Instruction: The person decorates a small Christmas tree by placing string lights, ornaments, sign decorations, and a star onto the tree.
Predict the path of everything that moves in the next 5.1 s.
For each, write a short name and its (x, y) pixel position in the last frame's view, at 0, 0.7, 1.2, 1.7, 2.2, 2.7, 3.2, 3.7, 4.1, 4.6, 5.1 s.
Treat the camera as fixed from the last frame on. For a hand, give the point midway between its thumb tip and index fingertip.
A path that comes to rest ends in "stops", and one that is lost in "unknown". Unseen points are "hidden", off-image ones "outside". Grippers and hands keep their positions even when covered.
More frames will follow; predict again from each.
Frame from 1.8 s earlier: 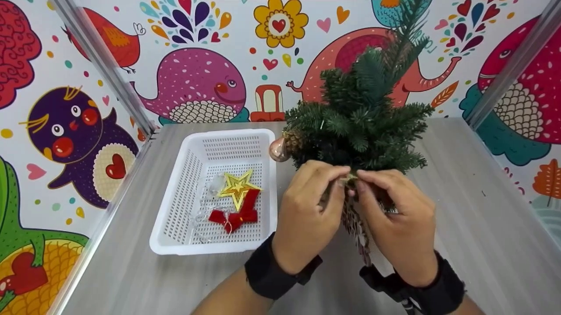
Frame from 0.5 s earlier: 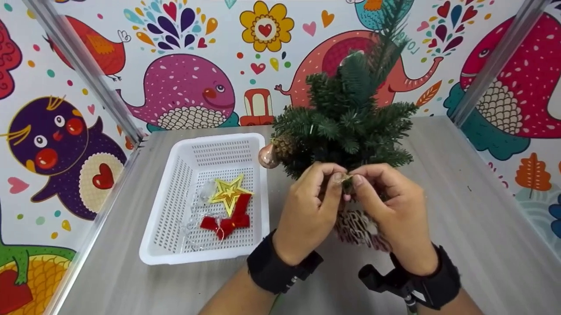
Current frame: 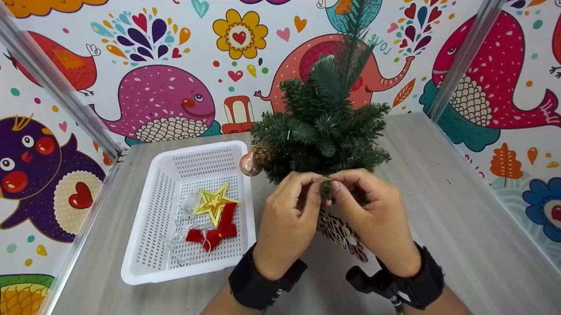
wooden lettered sign ornament: (339, 231) (344, 222) (350, 224) (333, 211) (328, 214) (331, 212) (322, 216) stops
left hand: (321, 187) (329, 198) (325, 195) (315, 197) (308, 202) (314, 212) (267, 192) (223, 186) (230, 225) (224, 231) (227, 233)
right hand: (330, 190) (336, 203) (336, 207) (335, 207) (338, 206) (343, 203) (361, 215) (289, 287) (270, 288) stops

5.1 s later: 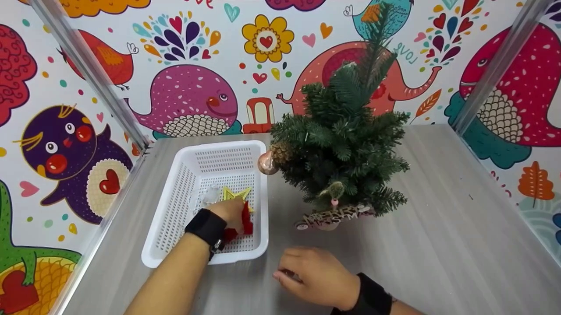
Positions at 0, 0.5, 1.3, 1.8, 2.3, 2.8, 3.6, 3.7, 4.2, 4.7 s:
red velvet bow: (241, 226) (239, 211) (235, 202) (324, 214) (345, 217) (346, 199) (341, 173) (340, 174) (337, 170) (346, 178)
left hand: (241, 229) (245, 213) (262, 211) (319, 224) (329, 232) (330, 205) (325, 168) (324, 168) (316, 162) (322, 169)
right hand: (277, 282) (277, 282) (315, 262) (343, 228) (366, 224) (367, 204) (357, 185) (357, 186) (363, 182) (372, 188)

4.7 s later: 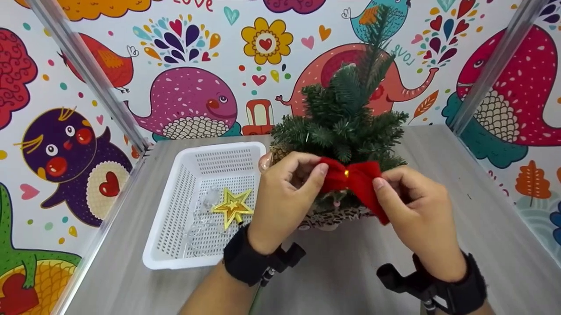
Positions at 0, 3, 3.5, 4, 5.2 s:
gold star tree topper: (232, 207) (239, 191) (239, 171) (351, 216) outside
left hand: (323, 169) (246, 197) (259, 179) (362, 252) outside
right hand: (373, 188) (384, 197) (430, 183) (354, 229) outside

